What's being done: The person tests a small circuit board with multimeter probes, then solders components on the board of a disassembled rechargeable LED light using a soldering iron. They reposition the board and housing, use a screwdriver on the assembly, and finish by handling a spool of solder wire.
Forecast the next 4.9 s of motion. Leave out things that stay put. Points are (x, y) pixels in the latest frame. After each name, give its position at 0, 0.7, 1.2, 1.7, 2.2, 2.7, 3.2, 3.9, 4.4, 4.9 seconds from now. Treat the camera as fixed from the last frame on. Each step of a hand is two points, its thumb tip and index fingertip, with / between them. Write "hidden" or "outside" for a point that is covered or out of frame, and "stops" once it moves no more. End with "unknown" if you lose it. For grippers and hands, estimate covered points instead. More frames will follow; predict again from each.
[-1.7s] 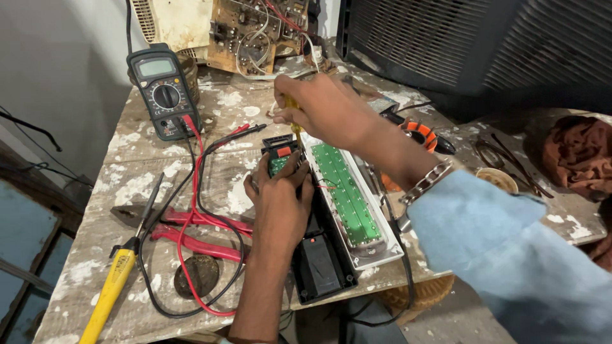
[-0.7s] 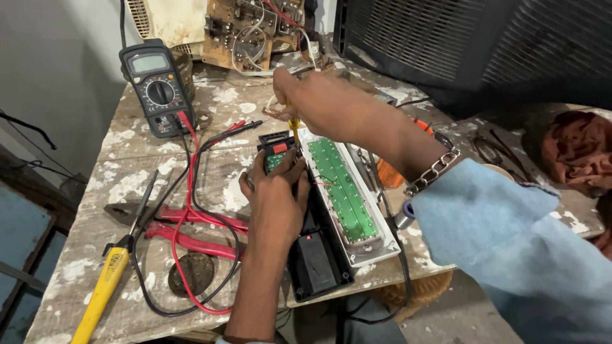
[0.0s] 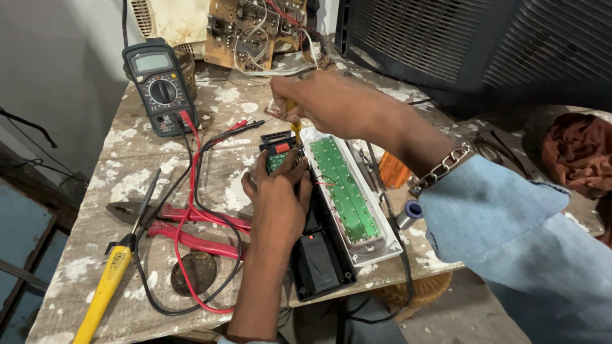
right hand: (309, 105)/(292, 99) (295, 105)/(295, 93) (290, 106)/(291, 90) (283, 107)/(296, 96) (287, 110)/(297, 94) (286, 107)/(292, 86) (277, 114)/(282, 92) (270, 101)/(281, 86) (282, 109)/(304, 96) (279, 111)/(295, 86)

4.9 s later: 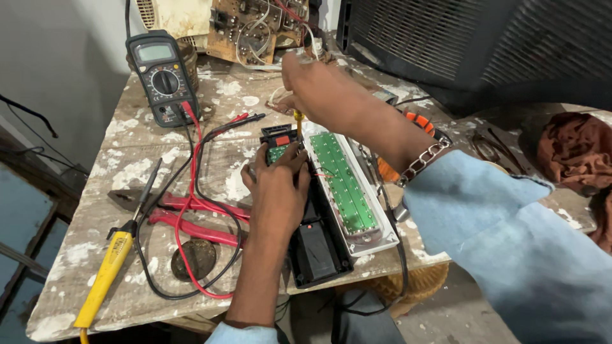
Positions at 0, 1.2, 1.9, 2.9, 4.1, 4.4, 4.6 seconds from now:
right hand: (279, 103)/(295, 79) (287, 104)/(289, 90) (296, 98)/(301, 91) (296, 101)/(308, 94) (279, 105)/(297, 99) (303, 113)/(301, 110) (298, 123)/(293, 110)

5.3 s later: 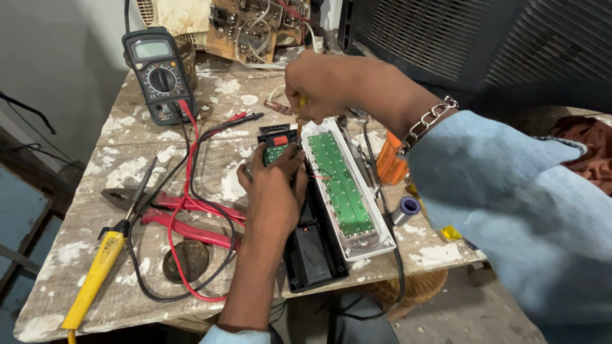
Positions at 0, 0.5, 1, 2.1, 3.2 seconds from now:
small yellow-handled screwdriver: (301, 113) (297, 122) (301, 111) (486, 131) (501, 200)
left hand: (302, 172)/(304, 155) (302, 170)/(304, 154) (302, 172)/(303, 158) (340, 171)/(336, 163) (487, 254)/(488, 239)
right hand: (306, 116)/(306, 112) (296, 117)/(314, 115) (303, 116)/(301, 106) (480, 154)/(462, 151) (503, 236)/(492, 225)

